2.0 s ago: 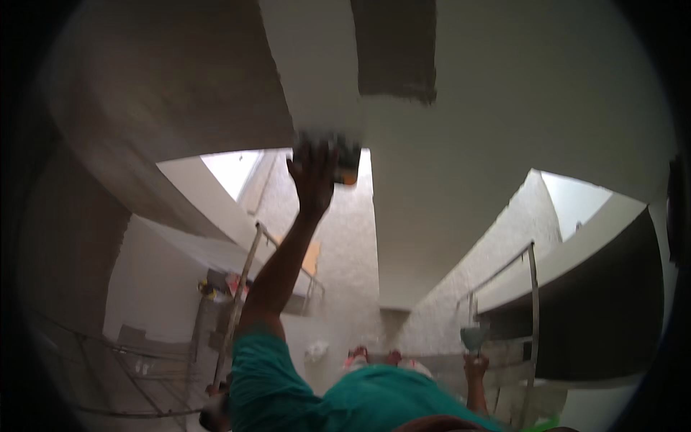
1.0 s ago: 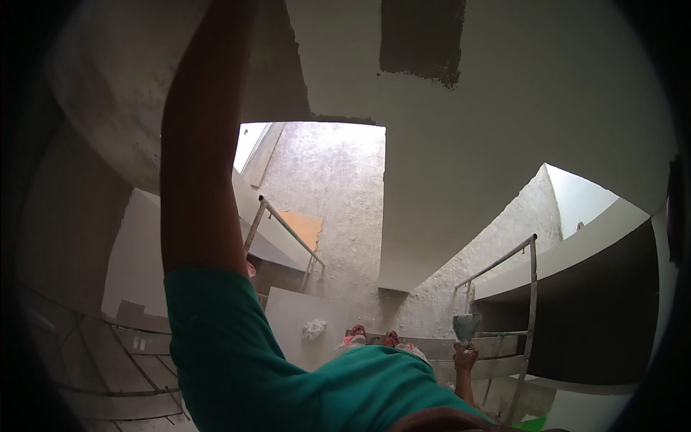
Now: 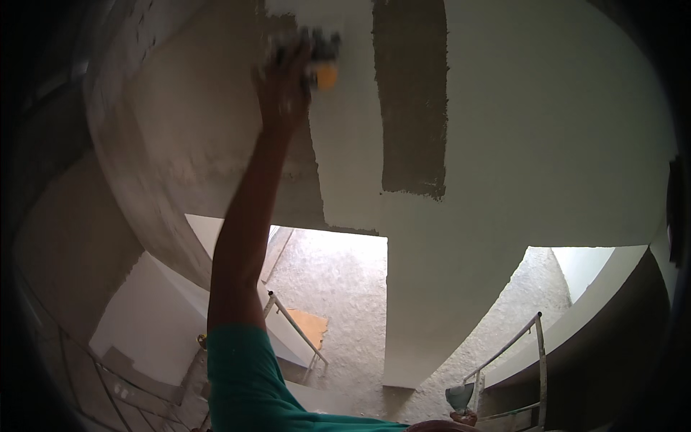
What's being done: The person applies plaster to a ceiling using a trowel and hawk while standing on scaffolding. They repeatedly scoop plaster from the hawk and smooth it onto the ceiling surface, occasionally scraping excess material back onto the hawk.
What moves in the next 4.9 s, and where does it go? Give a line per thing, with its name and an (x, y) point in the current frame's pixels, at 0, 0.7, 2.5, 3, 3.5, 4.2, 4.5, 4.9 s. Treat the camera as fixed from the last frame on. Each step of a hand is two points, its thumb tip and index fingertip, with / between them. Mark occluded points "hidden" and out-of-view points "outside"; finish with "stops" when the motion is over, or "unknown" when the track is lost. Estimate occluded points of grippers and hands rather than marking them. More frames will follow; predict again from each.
wide plaster scraper with yellow and black handle: (307, 56) hidden outside outside outside outside outside outside
metal putty knife: (460, 399) (457, 402) (410, 404) (414, 408) (390, 406) (377, 395) (393, 395) (398, 390)
left hand: (297, 79)/(310, 46) outside outside outside outside/(316, 431) outside/(320, 431) outside/(312, 431) outside
right hand: (453, 414)/(456, 415) (448, 418)/(452, 417) (409, 417)/(414, 416) (415, 419)/(418, 418) (393, 415)/(394, 412) (382, 403)/(384, 400) (396, 402)/(397, 400) (402, 398)/(403, 397)

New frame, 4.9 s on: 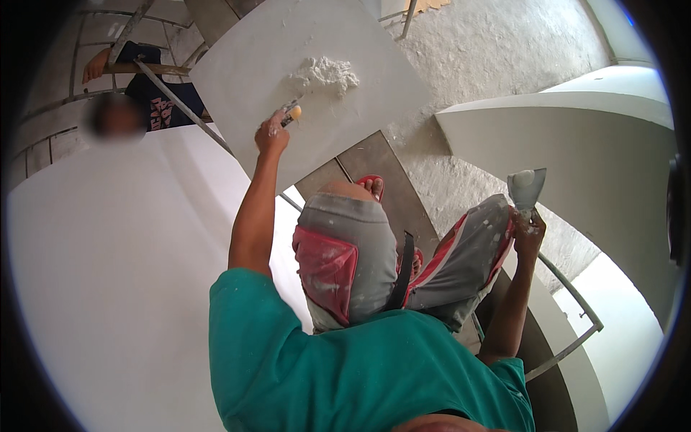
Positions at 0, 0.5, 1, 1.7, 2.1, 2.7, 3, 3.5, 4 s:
wide plaster scraper with yellow and black handle: (289, 112) (317, 109) (313, 135) (285, 105) (295, 111) (294, 128) (297, 130) (302, 132) (317, 139)
metal putty knife: (526, 192) (522, 196) (525, 203) (525, 204) (475, 137) outside outside (371, 48) (522, 186)
left hand: (285, 134)/(290, 120) (307, 118)/(317, 107) (315, 150)/(320, 130) (283, 115)/(285, 107) (287, 125)/(290, 114) (298, 127)/(298, 120) (300, 135)/(300, 121) (308, 142)/(308, 125) (324, 149)/(323, 131)
right hand: (513, 212)/(515, 210) (510, 217)/(512, 216) (512, 223)/(513, 223) (513, 225)/(514, 224) (476, 170)/(481, 148) (306, 8)/outside outside (395, 79)/(398, 68) (516, 215)/(517, 211)

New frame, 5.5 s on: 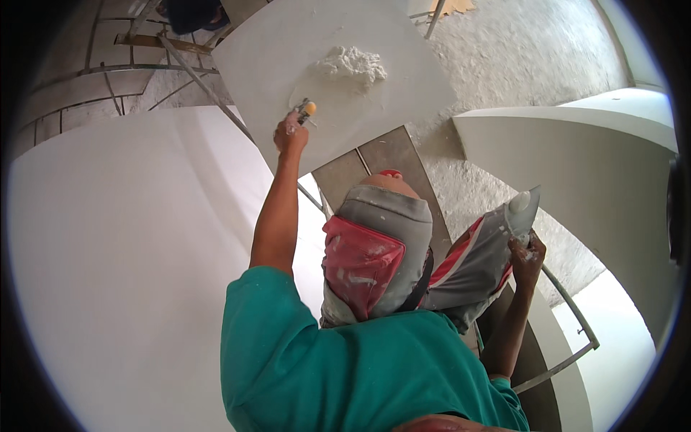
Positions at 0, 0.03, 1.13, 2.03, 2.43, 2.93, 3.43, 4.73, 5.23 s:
wide plaster scraper with yellow and black handle: (304, 111) (303, 112) (350, 133) (348, 106) (349, 127) (322, 120) (321, 91) (302, 97) (299, 121)
left hand: (316, 130)/(320, 120) (310, 128)/(313, 119) (350, 145)/(356, 128) (332, 115)/(336, 107) (348, 134)/(352, 117) (313, 130)/(313, 121) (316, 110)/(317, 98) (305, 108)/(304, 99) (298, 133)/(298, 125)
right hand: (510, 239)/(513, 239) (510, 238)/(513, 238) (511, 243)/(514, 243) (505, 250)/(509, 253) (503, 251)/(507, 252) (506, 247)/(509, 250) (507, 252)/(510, 248) (501, 251)/(505, 245) (502, 245)/(505, 237)

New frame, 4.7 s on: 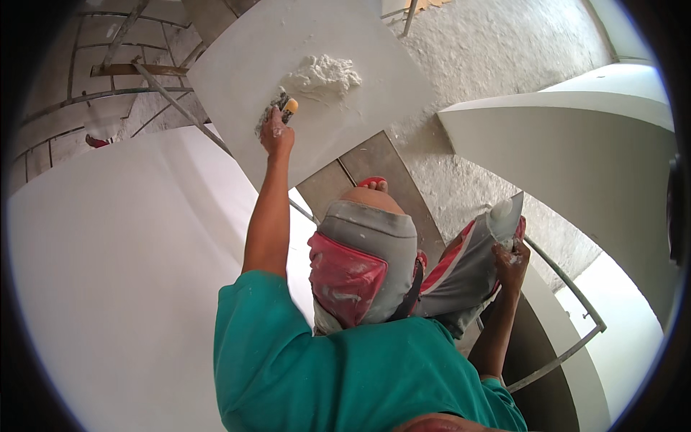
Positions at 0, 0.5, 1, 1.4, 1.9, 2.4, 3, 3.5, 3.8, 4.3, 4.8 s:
wide plaster scraper with yellow and black handle: (279, 110) (278, 135) (297, 111) (301, 127) (316, 149) (319, 120) (267, 131) (308, 119) (286, 112) (300, 119) (293, 128)
metal putty knife: (504, 220) (501, 215) (496, 215) (495, 214) (491, 207) (495, 209) (490, 203) (436, 146) (353, 128) (337, 106) (319, 93)
left hand: (283, 122)/(281, 112) (278, 148)/(278, 140) (290, 123)/(291, 115) (305, 136)/(304, 118) (314, 162)/(313, 149) (307, 134)/(309, 125) (271, 145)/(268, 140) (303, 130)/(304, 122) (287, 128)/(276, 111) (303, 145)/(299, 131) (287, 154)/(286, 129)
right hand: (494, 249)/(499, 242) (495, 243)/(498, 235) (494, 241)/(498, 232) (493, 240)/(498, 232) (485, 235)/(492, 225) (494, 236)/(508, 228) (488, 230)/(495, 219) (447, 178)/(449, 166) (369, 160)/(379, 147) (353, 135)/(359, 127) (331, 118)/(338, 114)

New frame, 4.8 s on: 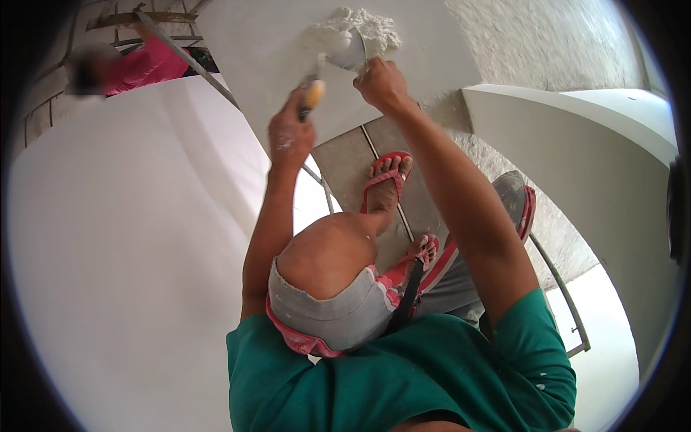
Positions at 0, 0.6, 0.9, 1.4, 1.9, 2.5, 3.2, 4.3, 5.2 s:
wide plaster scraper with yellow and black handle: (313, 86) (308, 41) (310, 78) (309, 99) (277, 88) hidden (553, 29) (546, 73) (557, 75)
metal putty knife: (348, 50) (391, 77) (532, 135) (544, 169) (541, 157) (526, 137) (548, 161) (549, 167) (547, 167)
left hand: (304, 116)/(305, 87) (310, 66)/(309, 50) (306, 98)/(303, 84) (307, 105)/(307, 102) (278, 94)/(272, 91) unknown
right hand: (359, 79)/(367, 76) (411, 107)/(422, 93) (524, 164)/(529, 170) (532, 189)/(536, 199) (529, 182)/(529, 187) (516, 164)/(523, 166) (537, 182)/(538, 188) (535, 187)/(535, 191) (536, 188)/(538, 195)

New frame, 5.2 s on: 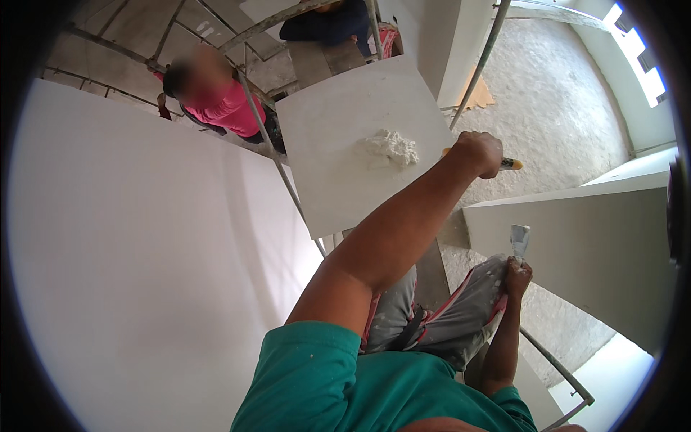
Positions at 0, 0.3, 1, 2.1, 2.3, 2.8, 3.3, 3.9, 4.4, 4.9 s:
wide plaster scraper with yellow and black handle: (501, 163) (504, 167) (357, 152) (365, 153) (370, 154) (403, 185) (354, 178) (385, 172) (366, 164) (385, 166)
metal putty knife: (519, 242) (519, 244) (516, 249) (409, 181) (412, 181) (422, 185) (419, 173) (395, 176) (428, 208) (419, 171)
left hand: (484, 165)/(485, 160) (485, 169)/(487, 163) (341, 155)/(354, 149) (370, 170)/(356, 151) (374, 174)/(364, 156) (397, 194)/(406, 174) (342, 187)/(357, 168) (373, 185)/(380, 165) (367, 169)/(365, 161) (380, 182)/(394, 166)
right hand: (512, 259)/(515, 266) (510, 259)/(513, 267) (507, 266)/(508, 269) (417, 210)/(420, 205) (420, 208)/(422, 203) (431, 210)/(436, 196) (432, 199)/(437, 186) (400, 198)/(407, 194) (432, 227)/(440, 227) (397, 187)/(402, 191)

